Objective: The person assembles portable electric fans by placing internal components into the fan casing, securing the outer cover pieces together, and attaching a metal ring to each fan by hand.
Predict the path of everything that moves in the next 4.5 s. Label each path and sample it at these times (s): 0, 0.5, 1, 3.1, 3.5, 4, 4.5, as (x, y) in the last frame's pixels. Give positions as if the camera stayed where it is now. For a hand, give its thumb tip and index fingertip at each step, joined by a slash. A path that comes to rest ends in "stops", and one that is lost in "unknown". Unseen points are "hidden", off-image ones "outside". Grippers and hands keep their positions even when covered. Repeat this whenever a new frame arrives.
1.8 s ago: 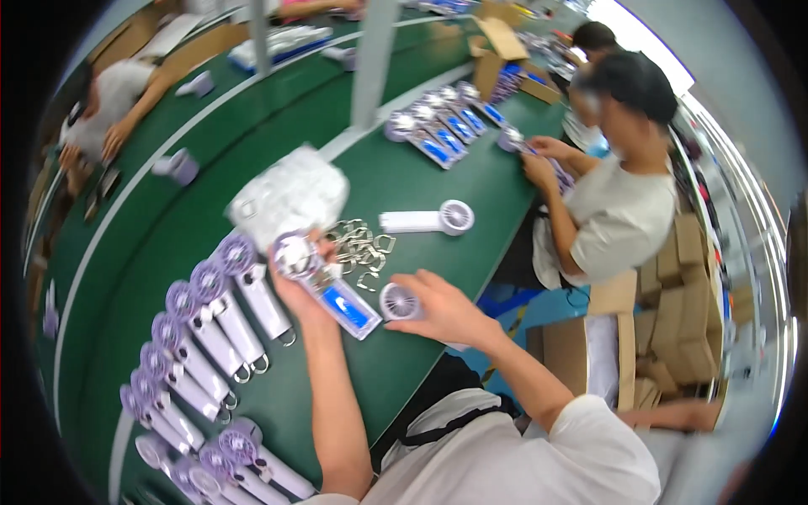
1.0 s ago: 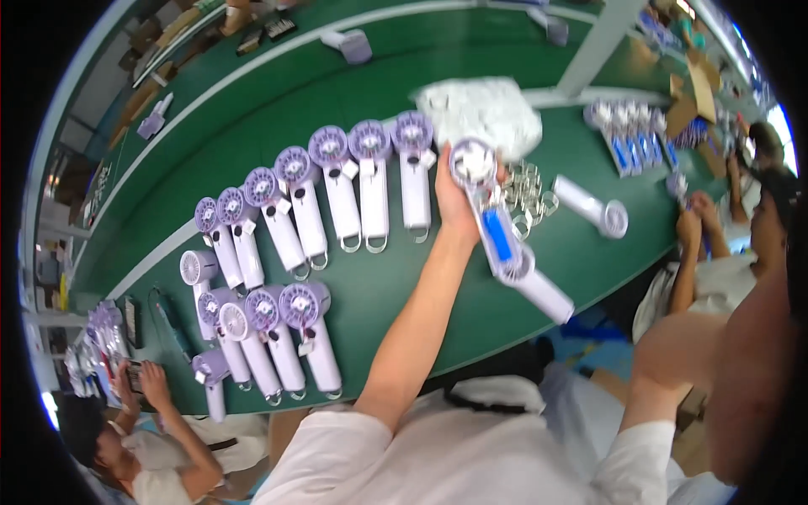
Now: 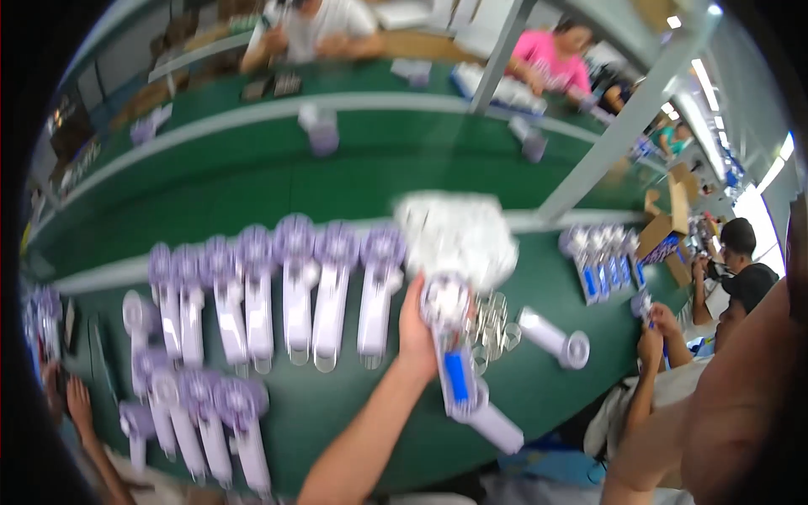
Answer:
purple fan body with blue battery: (452, 343) (427, 325) (479, 382) (475, 383) (478, 373) (471, 362) (470, 331)
lilac fan cover with grille: (489, 419) (480, 408) (545, 386) (488, 384) (492, 372) (485, 362) (481, 330)
left hand: (417, 273)/(461, 277) (386, 258)/(435, 267) (453, 314)/(489, 329) (457, 308)/(493, 320) (485, 305)/(491, 314) (462, 293)/(466, 301) (468, 368)/(486, 347)
right hand: (714, 243)/(725, 151) (469, 419)/(482, 365) (555, 338)/(534, 331) (510, 345)/(477, 350) (506, 330)/(474, 338) (503, 315)/(469, 328) (510, 284)/(480, 296)

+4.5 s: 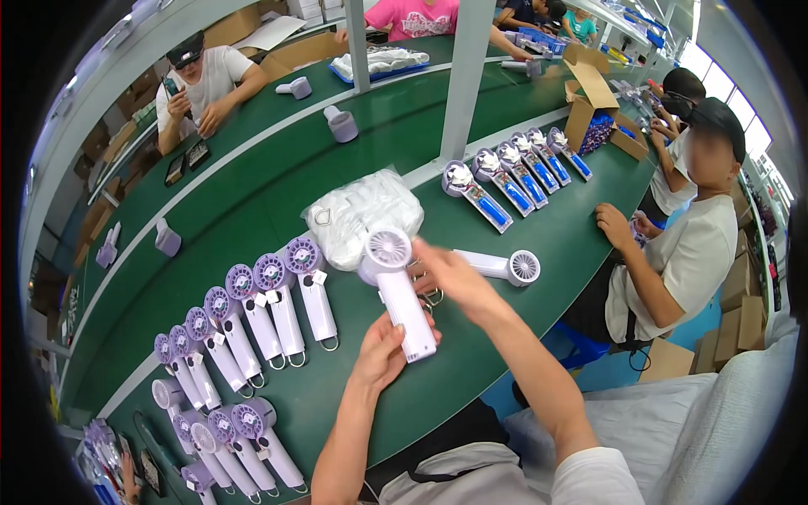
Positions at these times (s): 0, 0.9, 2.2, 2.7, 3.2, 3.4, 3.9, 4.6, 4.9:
purple fan body with blue battery: (395, 297) (369, 288) (376, 295) (374, 291) (373, 293) (378, 292) (350, 251) (358, 256) (358, 257)
lilac fan cover with grille: (399, 293) (371, 284) (380, 292) (377, 288) (376, 290) (381, 289) (352, 247) (360, 253) (360, 253)
metal D-ring: hidden (468, 269) (449, 223) (468, 218) (468, 223) (459, 223) (446, 232) (442, 224) (440, 224)
left hand: (400, 330)/(423, 304) (367, 307)/(389, 285) (387, 315)/(400, 295) (381, 314)/(393, 292) (381, 315)/(393, 292) (386, 314)/(398, 291) (345, 281)/(372, 248) (362, 284)/(381, 252) (365, 286)/(381, 252)
right hand: (414, 242)/(405, 261) (482, 267)/(481, 272) (454, 227)/(461, 213) (474, 225)/(481, 210) (473, 225)/(476, 212) (467, 224)/(465, 217) (452, 229)/(449, 232) (444, 232)/(458, 210) (448, 230)/(457, 218)

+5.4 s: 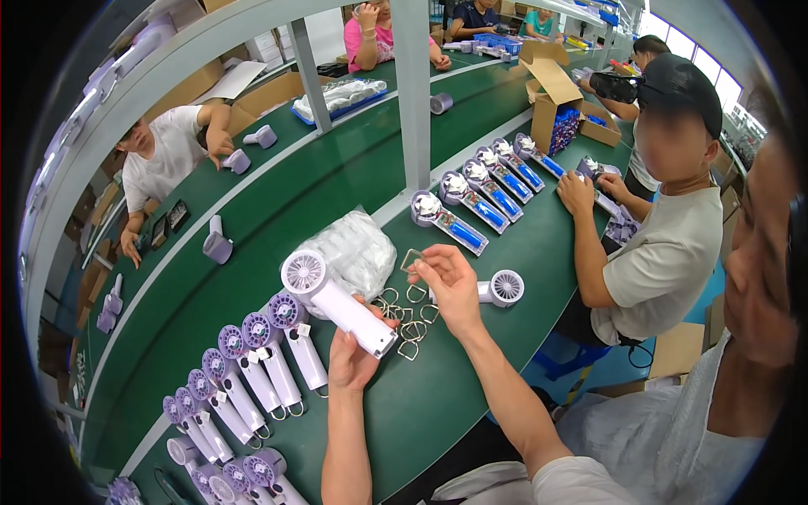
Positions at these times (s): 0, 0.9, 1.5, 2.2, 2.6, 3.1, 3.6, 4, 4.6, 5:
purple fan body with blue battery: (336, 306) (329, 302) (333, 305) (337, 306) (339, 304) (341, 304) (339, 305) (343, 305) (333, 315) (346, 329)
lilac fan cover with grille: (337, 302) (332, 297) (340, 297) (344, 298) (346, 296) (349, 297) (347, 299) (352, 300) (340, 321) (359, 324)
metal D-ring: (412, 261) (410, 331) (396, 342) (399, 339) (402, 334) (399, 337) (395, 340) (400, 349) (406, 360) hidden
left hand: (347, 333)/(360, 297) (338, 326)/(353, 292) (349, 325)/(361, 291) (354, 322)/(366, 292) (359, 321)/(370, 292) (362, 317)/(373, 288) (373, 306)/(375, 293) (378, 315)/(384, 297) (348, 312)/(354, 302) (353, 306)/(349, 283)
right hand: (419, 266)/(423, 256) (424, 319)/(425, 331) (407, 330)/(406, 345) (409, 325)/(411, 341) (413, 319)/(415, 336) (412, 323)/(414, 341) (406, 332)/(409, 346) (388, 329)/(381, 338) (379, 353)/(385, 340) (396, 343)/(390, 357)

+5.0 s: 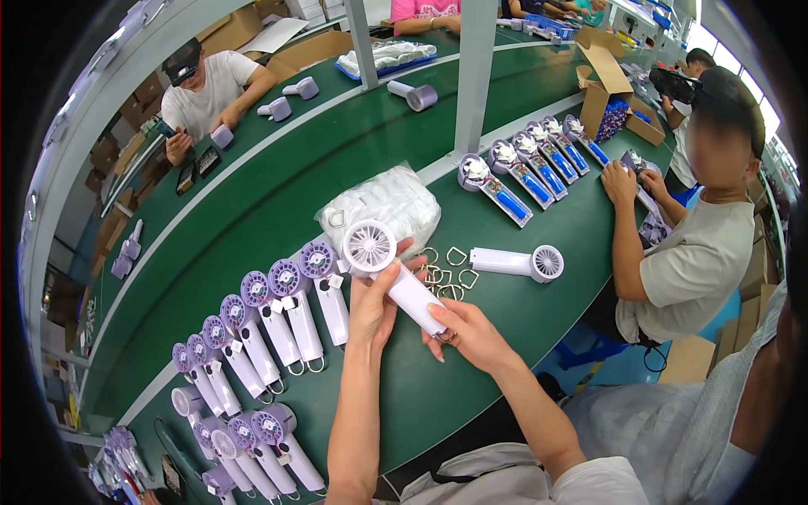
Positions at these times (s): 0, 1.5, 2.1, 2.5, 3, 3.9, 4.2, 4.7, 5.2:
purple fan body with blue battery: (395, 279) (419, 318) (419, 282) (426, 294) (359, 390) (306, 422) stops
lilac fan cover with grille: (398, 280) (418, 328) hidden hidden hidden hidden hidden hidden hidden
metal D-ring: hidden (481, 344) hidden hidden hidden (333, 470) stops
purple fan body with blue battery: (495, 191) (495, 191) (495, 191) (495, 191) (495, 191) (495, 191) (495, 191) (495, 191) (503, 176)
left hand: (395, 260)/(390, 237) (371, 296)/(384, 279) (406, 257)/(379, 231) (436, 282)/(405, 234) (558, 392)/(538, 344) (432, 348)/(427, 351) (424, 286)/(435, 301) (437, 275)/(445, 285) (419, 274)/(430, 287)
right hand: (434, 304)/(425, 319) (453, 314)/(445, 338) (441, 311)/(439, 298) (424, 336)/(436, 302) (382, 423)/(384, 379) (391, 300)/(407, 302) (466, 223)/(477, 225) (502, 236)/(503, 219) (493, 190)/(510, 164)

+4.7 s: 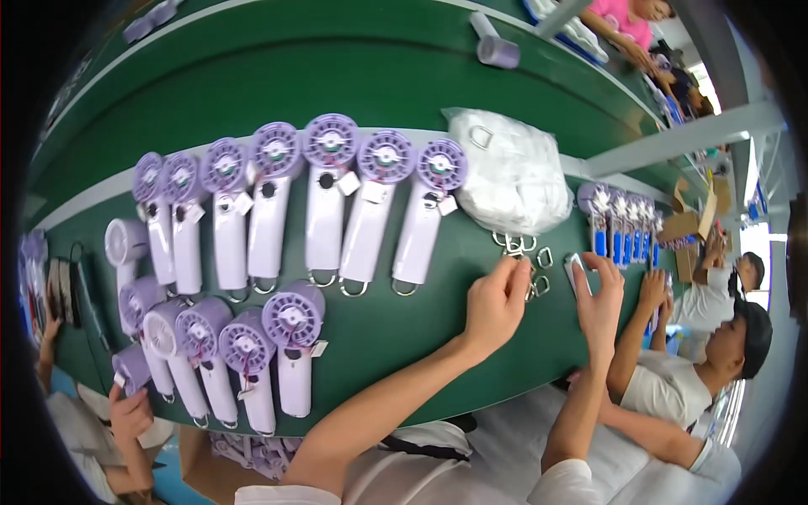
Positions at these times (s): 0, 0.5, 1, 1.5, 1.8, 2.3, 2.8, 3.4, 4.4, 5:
purple fan body with blue battery: (596, 222) (588, 209) (601, 207) (516, 275) (489, 270) (468, 271) (476, 274) (475, 273) (490, 282) (488, 289)
lilac fan cover with grille: (578, 276) (578, 276) (578, 276) (578, 276) (578, 276) (578, 276) (576, 288) (569, 271) (557, 284) (513, 289)
metal D-ring: hidden hidden hidden hidden hidden (589, 287) (565, 321) stops
left hand: (525, 267)/(519, 278) (511, 254)/(505, 270) (514, 248)/(507, 259) (525, 252)/(521, 213) (471, 208)/(486, 193) (440, 195)/(482, 195) (447, 203)/(487, 205) (449, 203)/(489, 210) (473, 214)/(499, 219) (481, 215)/(504, 217)
right hand: (578, 268)/(587, 255) (576, 214)/(599, 205) (584, 194)/(595, 201) (497, 276)/(519, 256) (555, 269)/(563, 251) (571, 270)/(570, 256) (554, 282)/(556, 274) (570, 284)/(565, 263) (552, 257)/(589, 214) (505, 268)/(540, 229)

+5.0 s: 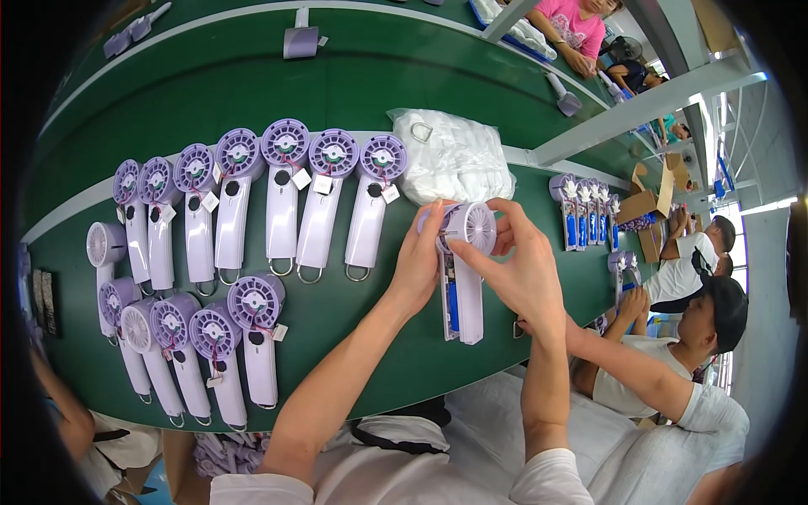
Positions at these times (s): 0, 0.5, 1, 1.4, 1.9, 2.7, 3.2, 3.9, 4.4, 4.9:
purple fan body with blue battery: (447, 273) (442, 257) (422, 258) (430, 262) (446, 276) (445, 283) (429, 270) (428, 269) (424, 263) (423, 262)
lilac fan cover with grille: (468, 268) (535, 279) (558, 300) (540, 301) (494, 293) (467, 286) (448, 277) (451, 284) (446, 275) (442, 272)
metal D-ring: (519, 328) hidden hidden hidden hidden hidden hidden hidden hidden (657, 284)
left hand: (434, 202)/(458, 205) (412, 185)/(457, 200) (392, 183)/(438, 200) (399, 187)/(446, 206) (431, 211)/(472, 218) (416, 214)/(454, 219) (403, 202)/(439, 207) (409, 199)/(439, 199) (416, 198)/(442, 206) (410, 194)/(434, 203)
right hand: (457, 247)/(491, 210) (565, 240)/(550, 229) (562, 237)/(534, 240) (553, 230)/(519, 229) (476, 247)/(493, 225) (447, 264)/(477, 227) (420, 249)/(453, 216) (429, 255)/(464, 211) (735, 404)/(742, 399) (672, 320)/(680, 307)

